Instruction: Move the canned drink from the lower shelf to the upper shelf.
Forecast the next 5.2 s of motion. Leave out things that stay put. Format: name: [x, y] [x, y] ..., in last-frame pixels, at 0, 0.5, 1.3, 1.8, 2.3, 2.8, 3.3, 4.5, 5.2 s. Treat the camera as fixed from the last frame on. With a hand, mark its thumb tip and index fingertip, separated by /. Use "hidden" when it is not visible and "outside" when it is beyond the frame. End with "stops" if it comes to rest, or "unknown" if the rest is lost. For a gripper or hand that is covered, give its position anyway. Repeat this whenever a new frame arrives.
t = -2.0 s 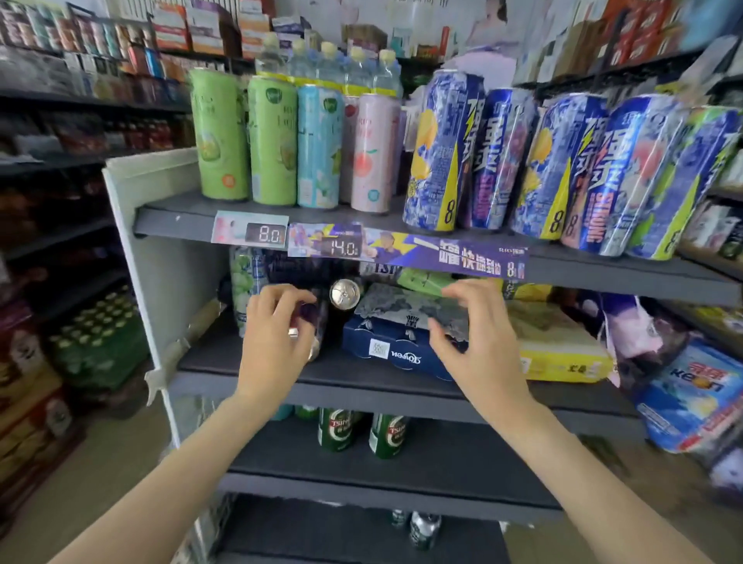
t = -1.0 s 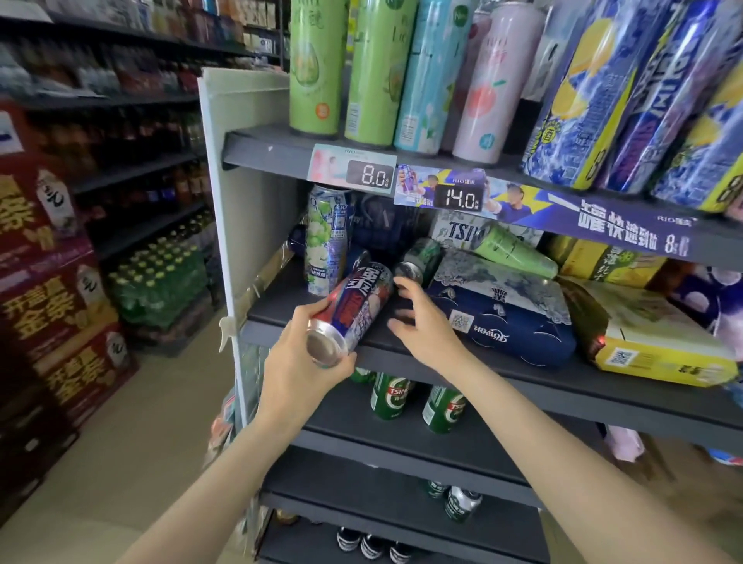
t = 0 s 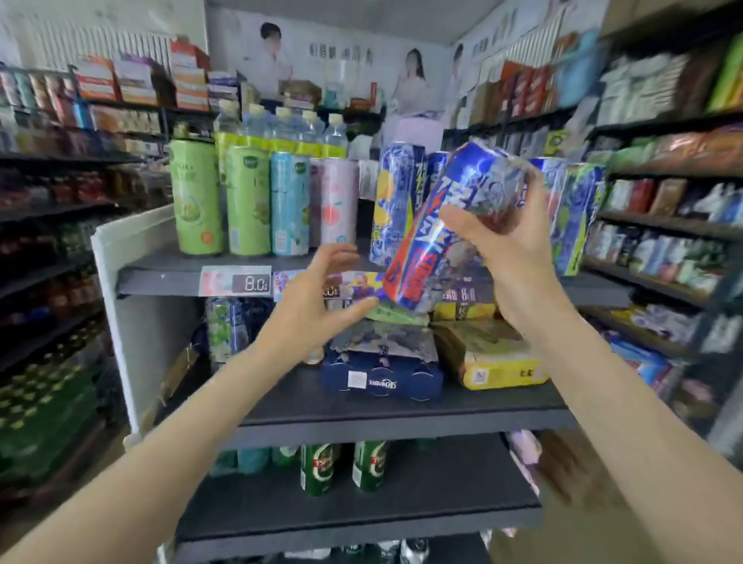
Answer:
tall blue and red apple drink can: [450, 227] [448, 220] [421, 209] [441, 201] stops
short green beer can: [313, 352] [313, 352] [313, 352] [313, 352] [313, 344] [292, 365] [304, 366] [402, 533] [442, 561]
tall blue lemon drink can: [397, 203] [398, 207] [372, 200] [383, 206] stops
left hand: [380, 303]/[363, 253] [416, 242]/[377, 181] [401, 235]/[355, 177] [288, 335]/[297, 314] [231, 400]/[221, 371] [255, 400]/[234, 362] [302, 393]/[283, 345] outside/[259, 543] outside
right hand: [436, 213]/[492, 166] [433, 176]/[480, 144] [413, 232]/[452, 198] [372, 352]/[371, 324] [314, 338]/[293, 331] [288, 346]/[273, 344] [323, 341]/[302, 339] [402, 555]/[410, 495] outside/[448, 531]

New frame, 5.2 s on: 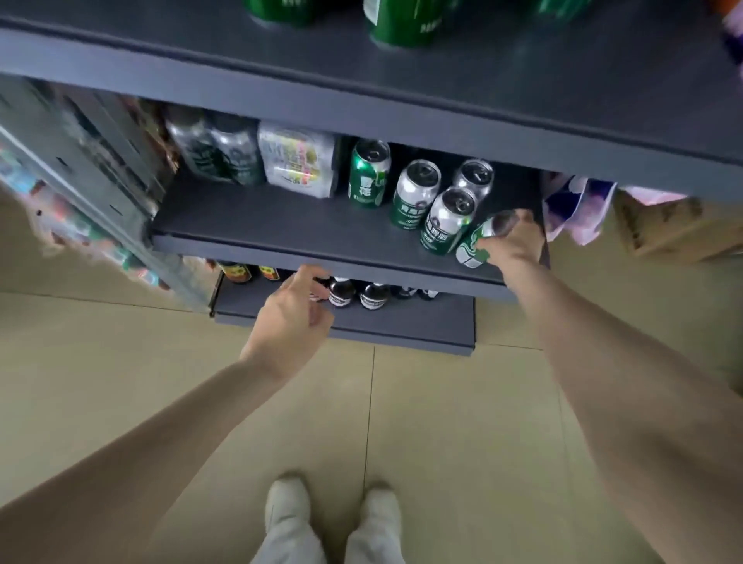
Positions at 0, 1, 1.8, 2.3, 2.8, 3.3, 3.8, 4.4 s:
left hand: [319, 303]/[326, 272] [175, 43]/outside unknown
right hand: [473, 241]/[507, 212] outside unknown

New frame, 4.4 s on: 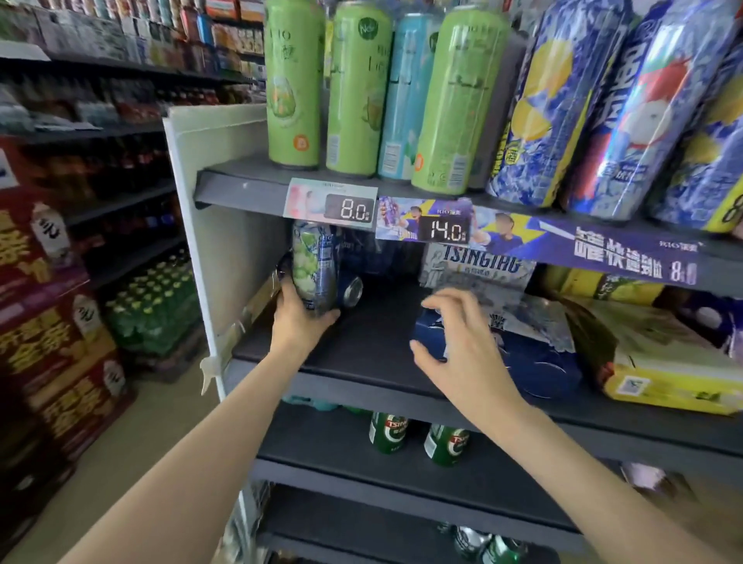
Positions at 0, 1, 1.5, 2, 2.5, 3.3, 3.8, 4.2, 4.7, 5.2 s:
slim dark blue drink can: [347, 288] [374, 332] [490, 294] [367, 80] [377, 88] [374, 98] stops
tall blue can with green grapes: [315, 265] [307, 264] [314, 281] [314, 281] [314, 281] [309, 266] [376, 344] [528, 320] outside [724, 136]
left hand: [339, 310]/[290, 274] [325, 311]/[282, 282] [327, 266]/[326, 223] [289, 168]/[267, 133] [289, 169]/[271, 141] [339, 291]/[294, 275] [393, 392]/[379, 339] [508, 412]/[510, 285] [588, 155]/[546, 54] [546, 183]/[549, 58]
right hand: [411, 340]/[417, 304] [376, 362]/[402, 333] [487, 366]/[526, 266] [359, 153]/[421, 64] [336, 153]/[417, 77] [482, 389]/[486, 335] [482, 364]/[483, 321] [572, 401]/[575, 287] outside [701, 142]/outside

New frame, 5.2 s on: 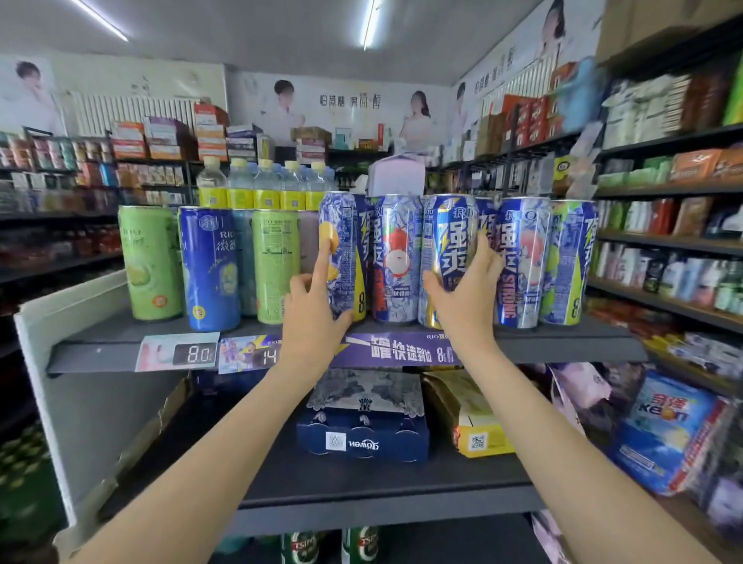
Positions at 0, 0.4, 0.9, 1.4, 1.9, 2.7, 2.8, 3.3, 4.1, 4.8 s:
blue and white cardboard beer pack: [365, 415] [365, 415] [365, 415] [367, 416] [361, 423] [345, 404] [343, 404] [349, 399] [361, 376] [361, 376]
yellow cardboard beer pack: [470, 415] [470, 415] [470, 415] [470, 415] [470, 415] [470, 415] [470, 415] [470, 415] [470, 415] [495, 422]
left hand: [352, 304]/[322, 233] [349, 304]/[323, 236] [345, 307]/[325, 244] [308, 455]/[286, 400] [308, 441]/[296, 403] [305, 400]/[282, 365] [302, 384]/[270, 363] [322, 430]/[282, 388] [358, 451]/[340, 404] [466, 449]/[440, 394]
right hand: [429, 269]/[479, 230] [431, 307]/[467, 259] [417, 308]/[454, 261] [407, 438]/[421, 395] [411, 421]/[425, 403] [390, 410]/[396, 371] [389, 394]/[398, 367] [365, 433]/[407, 394] [462, 439]/[476, 407] [516, 457]/[544, 395]

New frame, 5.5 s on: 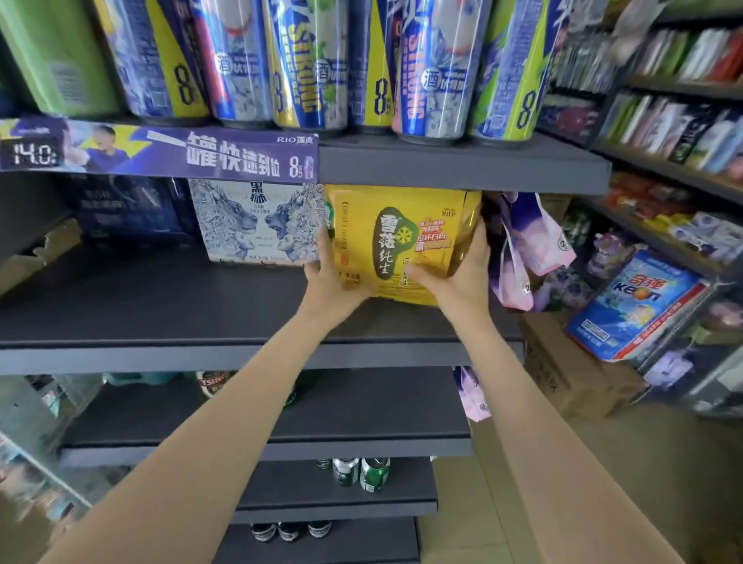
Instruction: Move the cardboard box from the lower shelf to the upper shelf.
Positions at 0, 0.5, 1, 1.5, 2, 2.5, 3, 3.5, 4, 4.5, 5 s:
tall green Tsingtao can with red rim: [265, 386] [265, 386] [265, 386] [265, 386] [303, 369] [357, 362] [354, 369] stops
purple and pink plastic pouches: [528, 242] [528, 242] [528, 242] hidden hidden hidden hidden [519, 241] [516, 253] stops
left hand: [380, 281]/[322, 224] [302, 317]/[297, 296] [220, 399]/[228, 350] [174, 463]/[172, 424] [227, 404]/[198, 386] [222, 412]/[200, 395] [194, 479]/[195, 446] [284, 346]/[286, 308] [343, 356]/[329, 325] [198, 526]/[193, 497] [215, 482]/[210, 454]
right hand: [405, 268]/[476, 214] [396, 273]/[462, 239] [361, 320]/[397, 282] [262, 416]/[299, 380] [288, 401]/[322, 377] [338, 388]/[375, 370] [354, 466]/[376, 420] [534, 317]/[547, 268] [496, 356]/[478, 301] [305, 501]/[309, 458] [242, 460]/[257, 440]

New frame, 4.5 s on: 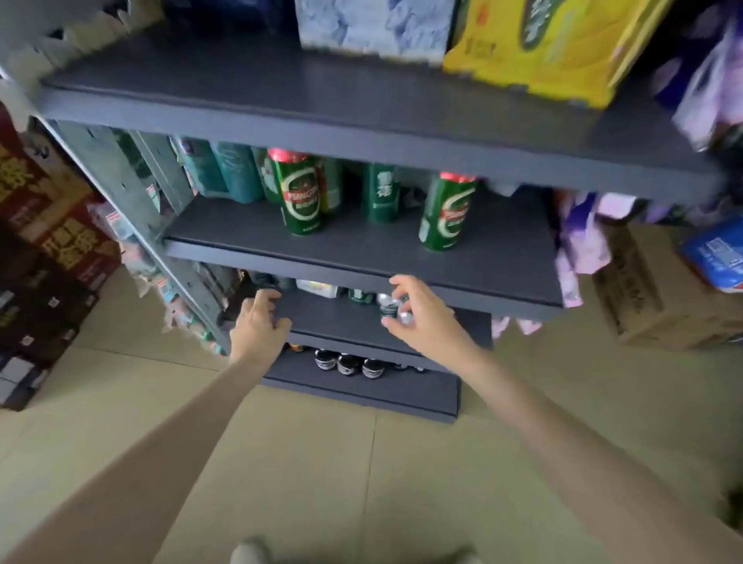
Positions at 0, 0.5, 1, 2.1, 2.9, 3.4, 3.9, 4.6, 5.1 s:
shrink-wrapped six-pack of white cans: [318, 287] [318, 287] [314, 270] [304, 289] [312, 266] [311, 288] [311, 288] hidden hidden
left hand: [281, 320]/[276, 297] [288, 309]/[285, 286] [307, 292]/[297, 264] [303, 313]/[289, 285] [277, 313]/[274, 292] [243, 304]/[255, 277] outside unknown
right hand: [382, 318]/[389, 284] [312, 296]/[327, 282] [316, 298]/[335, 274] [309, 317]/[320, 282] [318, 284]/[322, 255] [337, 312]/[335, 286] unknown

